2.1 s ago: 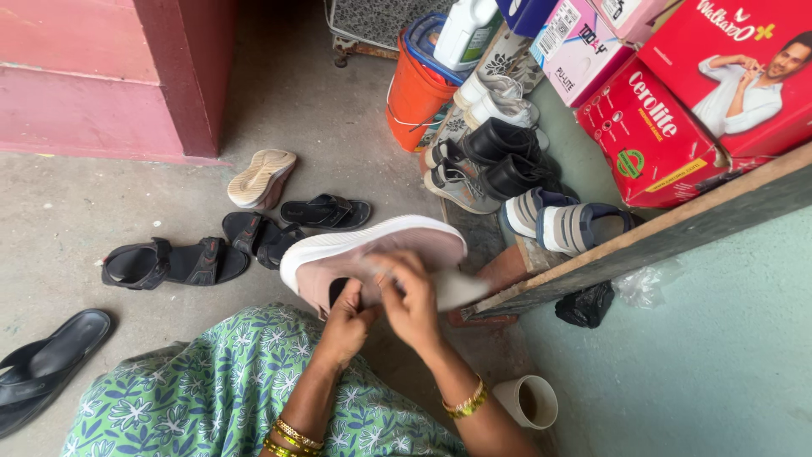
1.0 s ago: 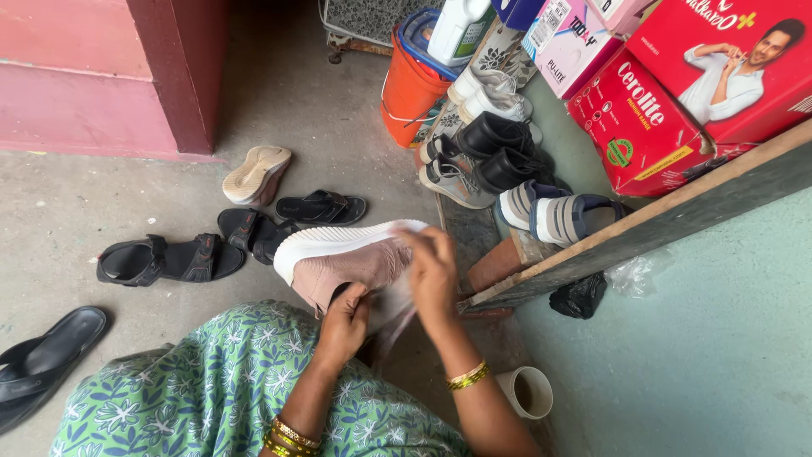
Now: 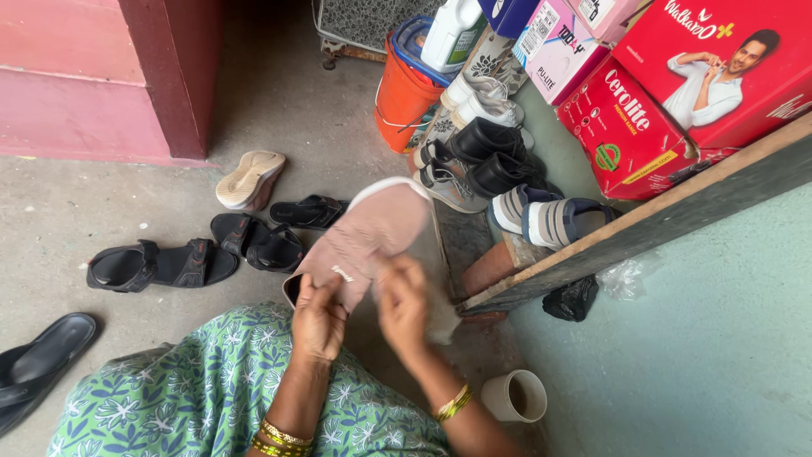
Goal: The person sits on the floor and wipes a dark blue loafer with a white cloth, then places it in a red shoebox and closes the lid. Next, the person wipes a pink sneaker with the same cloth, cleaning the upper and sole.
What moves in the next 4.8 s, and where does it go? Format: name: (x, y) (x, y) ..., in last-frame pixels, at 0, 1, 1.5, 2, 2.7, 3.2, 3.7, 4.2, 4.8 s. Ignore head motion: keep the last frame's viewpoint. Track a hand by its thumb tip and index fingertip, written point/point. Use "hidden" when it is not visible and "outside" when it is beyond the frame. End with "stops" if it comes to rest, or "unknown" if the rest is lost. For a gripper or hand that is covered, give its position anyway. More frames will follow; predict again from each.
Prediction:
pink sneaker with white sole: (359, 245) (340, 248) (335, 247) (339, 243) (347, 247) (374, 246) (359, 254) (352, 252) (360, 258)
white cloth with pink stains: (438, 308) (358, 302) (344, 307) (349, 280) (366, 297) (375, 292) (386, 285) (363, 302) (373, 245)
left hand: (335, 282)/(325, 264) (308, 279)/(315, 267) (296, 278)/(308, 266) (297, 275)/(313, 263) (326, 272)/(340, 266) (367, 297)/(338, 264) (318, 277)/(338, 269) (308, 278)/(338, 270) (316, 281)/(345, 271)
right hand: (387, 282)/(381, 254) (373, 267)/(362, 247) (342, 324)/(341, 305) (348, 288)/(350, 265) (357, 302)/(364, 282) (401, 268)/(404, 262) (393, 269)/(392, 246) (370, 302)/(363, 278) (393, 254)/(383, 235)

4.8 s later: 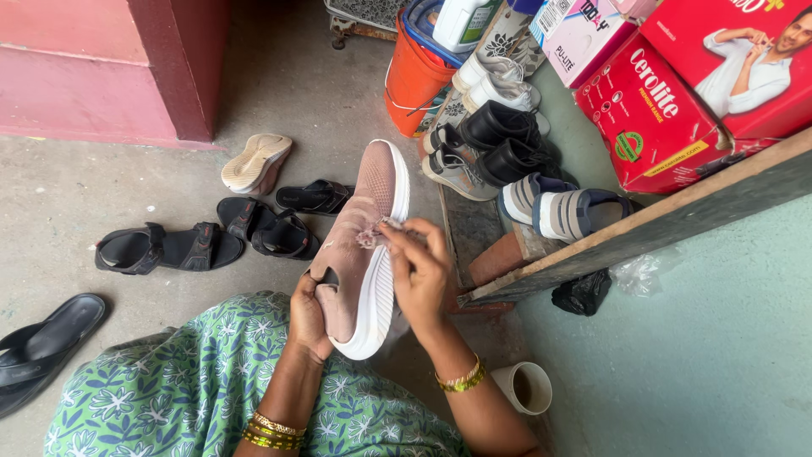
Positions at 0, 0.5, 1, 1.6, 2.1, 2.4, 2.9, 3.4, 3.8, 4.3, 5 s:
pink sneaker with white sole: (363, 249) (352, 246) (359, 245) (350, 235) (342, 245) (373, 254) (350, 257) (340, 249) (336, 259) (359, 259) (463, 192)
white cloth with pink stains: (376, 236) (345, 320) (372, 281) (430, 296) (428, 284) (409, 289) (415, 277) (421, 267) (425, 259) (409, 261) (420, 324)
left hand: (317, 272)/(347, 262) (312, 270)/(337, 264) (314, 274)/(337, 266) (328, 273)/(335, 257) (321, 273)/(338, 260) (354, 282)/(352, 253) (344, 288)/(345, 265) (357, 282)/(351, 251) (340, 278)/(315, 251) (350, 288)/(335, 248) (270, 257)/(279, 232)
right hand: (397, 246)/(386, 226) (364, 326)/(350, 311) (378, 282)/(373, 265) (456, 227)/(463, 217) (526, 196)/(530, 198) (376, 220)/(379, 209) (346, 222)/(354, 216) (350, 234)/(354, 217) (437, 197)/(444, 193) (408, 217)/(412, 213) (466, 255)/(471, 241)

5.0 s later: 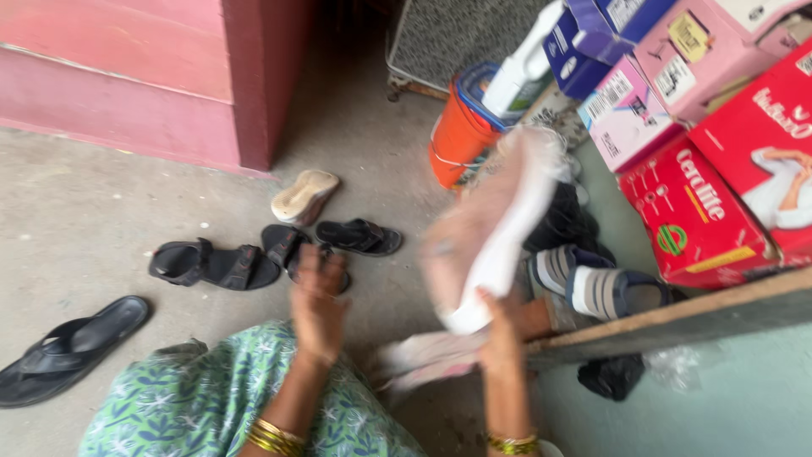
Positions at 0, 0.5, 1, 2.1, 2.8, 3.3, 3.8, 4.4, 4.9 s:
pink sneaker with white sole: (488, 235) (469, 214) (469, 225) (477, 231) (352, 315) (365, 248) (391, 256) (410, 261) (423, 263)
white cloth with pink stains: (433, 357) (418, 350) (421, 350) (419, 341) (404, 344) (394, 347) (409, 357) (408, 359) (415, 369)
left hand: (306, 273)/(315, 250) (256, 255)/(275, 235) (278, 254)/(284, 245) (261, 250)/(244, 249) (267, 236)/(302, 213) (339, 246)/(350, 226) (380, 257)/(368, 233) (353, 242)/(354, 226) (408, 300)/(382, 232)
right hand: (485, 295)/(491, 282) (460, 262)/(468, 251) (466, 266)/(465, 265) (482, 272)/(472, 272) (406, 360)/(406, 342) (391, 287)/(386, 282) (411, 297)/(404, 297) (439, 289)/(426, 290) (452, 302)/(432, 297)

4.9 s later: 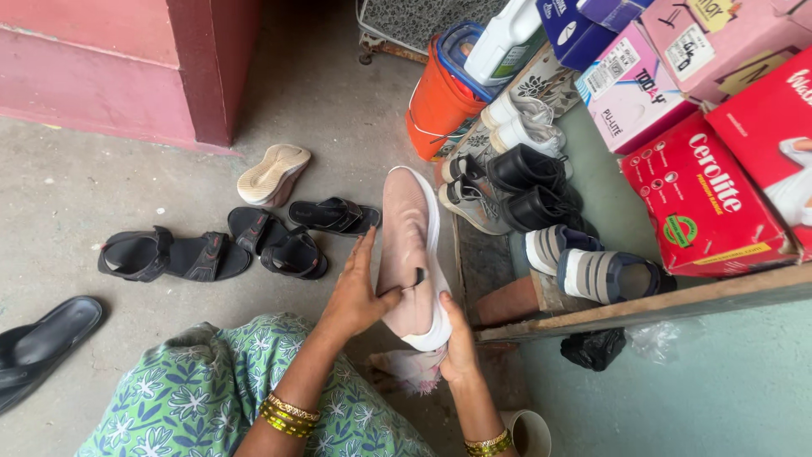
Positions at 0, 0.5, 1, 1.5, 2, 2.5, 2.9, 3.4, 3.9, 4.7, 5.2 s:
pink sneaker with white sole: (414, 258) (415, 252) (374, 256) (395, 288) (365, 267) (374, 270) (339, 264) (377, 293) (356, 292) (301, 270) (317, 264)
white cloth with pink stains: (411, 368) (406, 364) (393, 377) (444, 332) (360, 366) (355, 355) (385, 359) (418, 364) (392, 278) (339, 280) (364, 306)
left hand: (401, 299)/(369, 228) (392, 284)/(378, 233) (335, 281)/(345, 249) (344, 296)/(363, 262) (315, 290)/(329, 258) (326, 294)/(336, 263) (315, 279)/(281, 239) (388, 307)/(371, 283) (371, 299)/(364, 301) (278, 271)/(291, 254) (276, 262)/(297, 246)
right hand: (446, 297)/(423, 291) (440, 297)/(429, 289) (405, 320)/(398, 297) (455, 260)/(481, 221) (361, 375)/(353, 346) (361, 359)/(354, 341) (355, 347)/(375, 306) (416, 297)/(421, 282) (388, 298)/(390, 284) (343, 298)/(335, 282) (372, 285)/(375, 272)

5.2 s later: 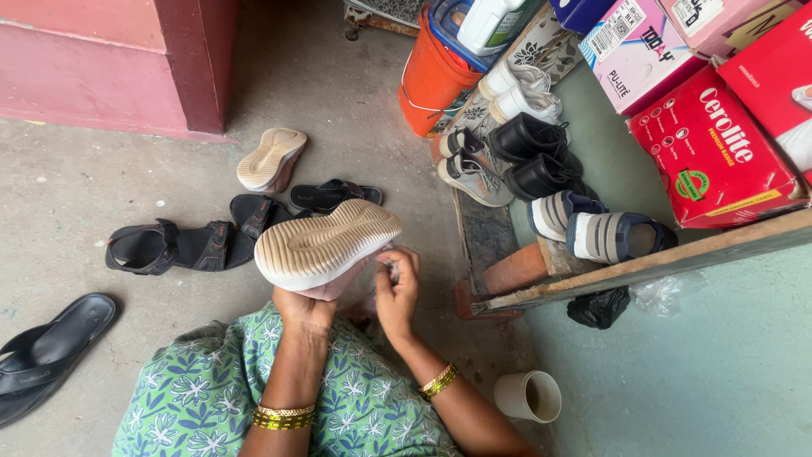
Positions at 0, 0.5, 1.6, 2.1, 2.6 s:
pink sneaker with white sole: (326, 250) (335, 257) (351, 260) (357, 271) (406, 269)
white cloth with pink stains: (376, 289) (370, 264) (383, 309) (444, 338) (389, 344)
left hand: (286, 250)/(305, 234) (299, 252)/(321, 241) (311, 260)/(330, 247) (402, 316)/(386, 284) (382, 315)/(397, 298)
right hand: (382, 269)/(384, 255) (360, 279)/(362, 263) (404, 270)/(412, 259) (417, 320)/(420, 273) (383, 320)/(383, 311)

